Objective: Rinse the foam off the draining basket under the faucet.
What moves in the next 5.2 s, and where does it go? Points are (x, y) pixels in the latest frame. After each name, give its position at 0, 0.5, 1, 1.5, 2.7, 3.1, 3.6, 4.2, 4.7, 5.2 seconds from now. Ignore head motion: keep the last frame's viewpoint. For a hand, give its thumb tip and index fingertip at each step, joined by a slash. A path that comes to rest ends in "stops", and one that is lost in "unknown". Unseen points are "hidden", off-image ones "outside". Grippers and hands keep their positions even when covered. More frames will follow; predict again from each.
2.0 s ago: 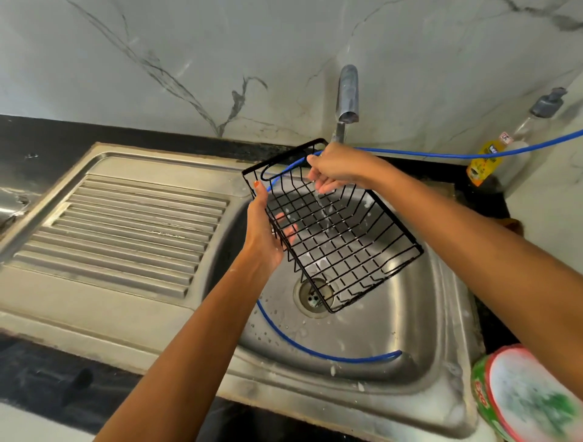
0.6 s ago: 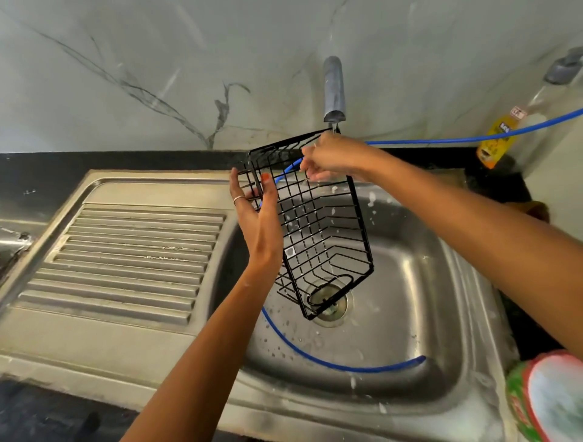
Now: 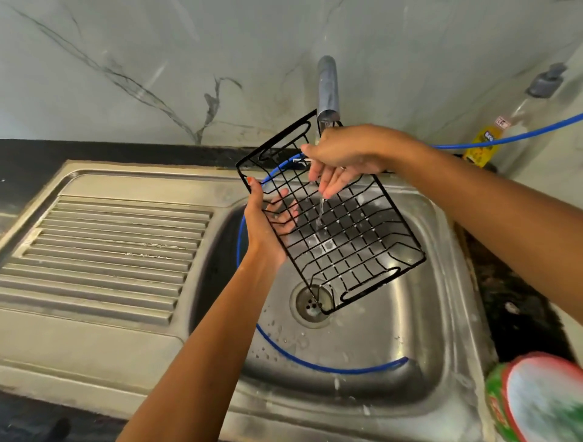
black wire draining basket: (332, 214) (328, 203) (329, 216) (327, 234) (337, 237) (338, 231) (342, 191) (354, 198) (317, 205) (311, 223)
left hand: (258, 176)/(286, 181) (262, 159)/(287, 172) (260, 170)/(274, 184) (287, 171)/(249, 186) (346, 120)/(337, 134) (328, 125)/(321, 137) (299, 158)/(305, 170) (335, 140)/(317, 163) (264, 162)/(262, 183) (253, 217)/(261, 228)
right hand: (302, 147)/(312, 180) (305, 157)/(312, 189) (290, 144)/(282, 164) (285, 150)/(280, 163) (354, 191)/(333, 186) (327, 172)/(309, 180) (329, 168)/(327, 170) (336, 157)/(342, 154) (382, 106)/(384, 111) (358, 173)/(362, 175)

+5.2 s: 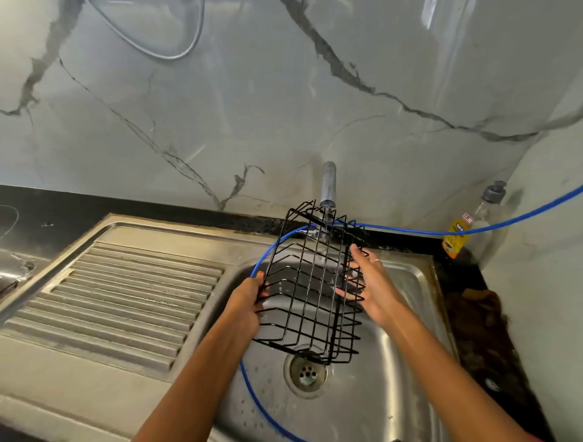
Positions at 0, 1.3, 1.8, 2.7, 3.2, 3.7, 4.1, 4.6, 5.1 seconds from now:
black wire draining basket: (310, 284) (342, 289) (333, 295) (321, 302) (315, 311) (323, 304) (317, 309) (305, 299) (304, 297)
left hand: (261, 275)/(268, 285) (320, 254)/(294, 271) (316, 258)/(289, 271) (300, 264)/(279, 277) (289, 283)/(281, 299) (297, 288)/(284, 302) (294, 294)/(286, 299) (285, 291)/(274, 286) (285, 320)/(274, 279)
right hand: (350, 246)/(355, 248) (346, 245)/(367, 215) (321, 236)/(313, 229) (304, 242)/(298, 237) (303, 223)/(301, 222) (290, 215)/(301, 229) (291, 207)/(294, 226) (307, 219)/(312, 224) (303, 262)/(328, 254)

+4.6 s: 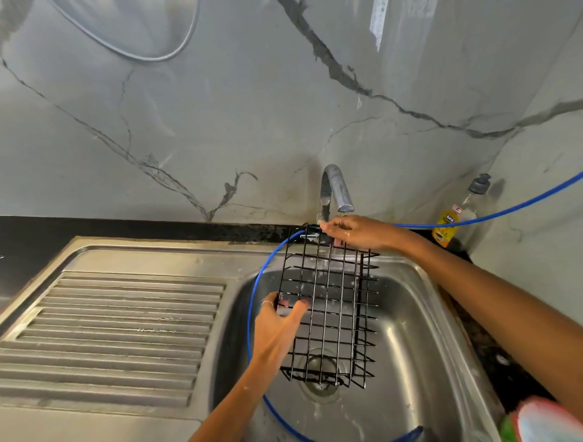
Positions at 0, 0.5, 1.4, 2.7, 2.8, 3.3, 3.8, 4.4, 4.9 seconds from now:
black wire draining basket: (326, 306) (331, 305) (328, 328) (323, 312) (326, 315) (337, 298) (327, 293) (315, 280) (327, 298)
left hand: (305, 300)/(289, 296) (318, 332)/(287, 289) (330, 269)/(334, 273) (313, 261)/(331, 263) (313, 261)/(333, 266) (302, 248)/(339, 257) (287, 263)/(309, 260) (261, 265)/(281, 263) (294, 273)/(299, 303)
right hand: (321, 225)/(321, 229) (332, 271)/(349, 259) (346, 336)/(330, 340) (313, 217)/(321, 219) (319, 210)/(333, 220) (307, 261)/(323, 215) (337, 207)/(330, 217) (322, 234)/(334, 245) (328, 231)/(330, 240)

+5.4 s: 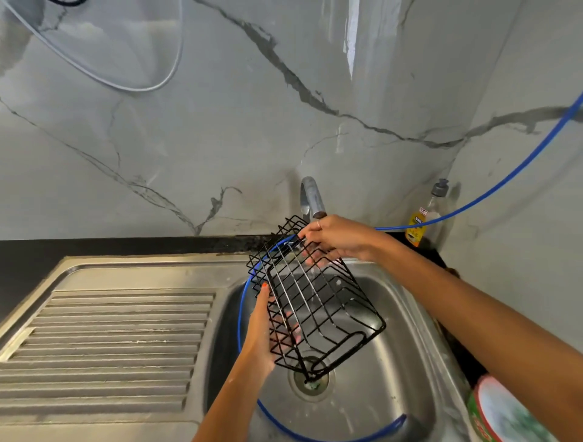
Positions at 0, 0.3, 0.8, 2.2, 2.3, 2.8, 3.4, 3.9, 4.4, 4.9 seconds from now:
black wire draining basket: (315, 299) (292, 293) (305, 301) (319, 288) (323, 294) (325, 304) (316, 288) (336, 272) (339, 282) (320, 303)
left hand: (271, 284)/(286, 298) (259, 293)/(290, 308) (264, 288)/(276, 303) (308, 251)/(271, 236) (314, 247)/(287, 227) (340, 213)/(338, 226) (344, 230)/(344, 213) (300, 256)/(309, 241) (321, 249)/(301, 248) (282, 272)/(282, 284)
right hand: (306, 236)/(296, 238) (297, 251)/(292, 240) (296, 223)/(301, 220) (350, 266)/(339, 277) (355, 273)/(343, 283) (363, 291)/(334, 304) (356, 292)/(328, 303) (372, 277)/(338, 291) (374, 269)/(365, 294) (339, 273)/(365, 273)

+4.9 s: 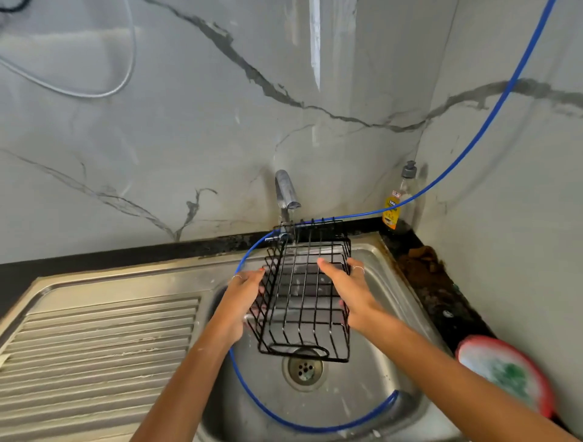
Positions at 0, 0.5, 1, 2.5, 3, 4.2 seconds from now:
black wire draining basket: (302, 292) (312, 305) (301, 290) (330, 285) (351, 271) (318, 282)
left hand: (262, 266)/(264, 278) (274, 257)/(271, 296) (266, 248)/(260, 274) (267, 265)/(285, 271) (281, 240)/(303, 244) (242, 252)/(264, 259)
right hand: (318, 260)/(345, 258) (285, 291)/(304, 240) (288, 335)/(276, 275) (279, 228)/(279, 253) (290, 224)/(292, 249) (257, 216)/(257, 238)

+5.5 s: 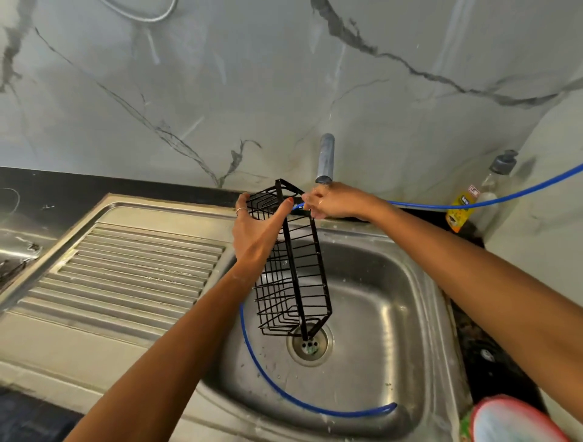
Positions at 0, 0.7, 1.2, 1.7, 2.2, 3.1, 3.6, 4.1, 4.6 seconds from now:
black wire draining basket: (290, 262) (315, 282) (311, 278) (324, 289) (317, 287) (316, 264) (318, 260) (306, 266) (328, 258)
left hand: (289, 198)/(249, 191) (320, 213)/(276, 207) (324, 205)/(294, 187) (356, 189)/(329, 201) (329, 189)/(335, 207) (303, 204)/(276, 216) (293, 222)/(287, 245) (304, 217)/(274, 212) (334, 190)/(319, 189)
right hand: (302, 196)/(307, 209) (319, 220)/(309, 224) (316, 248)/(312, 229) (341, 250)/(326, 238) (351, 256)/(341, 242) (371, 248)/(361, 229) (359, 240)/(344, 246) (334, 248)/(342, 244) (364, 252)/(366, 247)

